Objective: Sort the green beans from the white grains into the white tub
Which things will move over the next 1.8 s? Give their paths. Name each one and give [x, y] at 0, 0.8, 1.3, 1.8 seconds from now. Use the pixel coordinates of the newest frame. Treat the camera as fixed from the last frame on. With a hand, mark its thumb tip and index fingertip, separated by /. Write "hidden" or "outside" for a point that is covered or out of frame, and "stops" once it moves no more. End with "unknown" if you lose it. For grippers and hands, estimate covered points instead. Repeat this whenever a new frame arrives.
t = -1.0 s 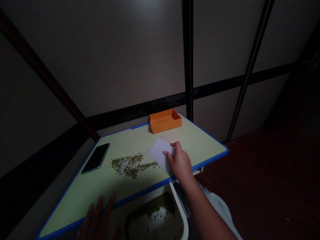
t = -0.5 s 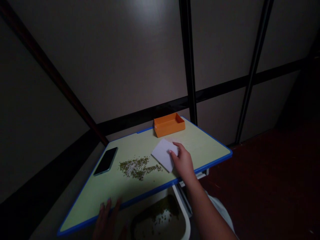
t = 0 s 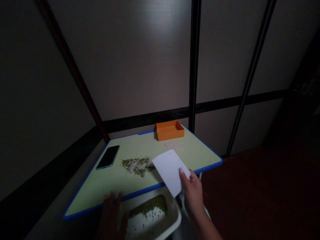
white plastic card: [171, 171] [151, 199] [143, 203] [181, 198]
white plastic tub: [149, 216] hidden hidden [160, 219]
right hand: [180, 170]/[180, 175] [161, 191]/[162, 196] [150, 196]/[154, 205] [186, 193]/[186, 199]

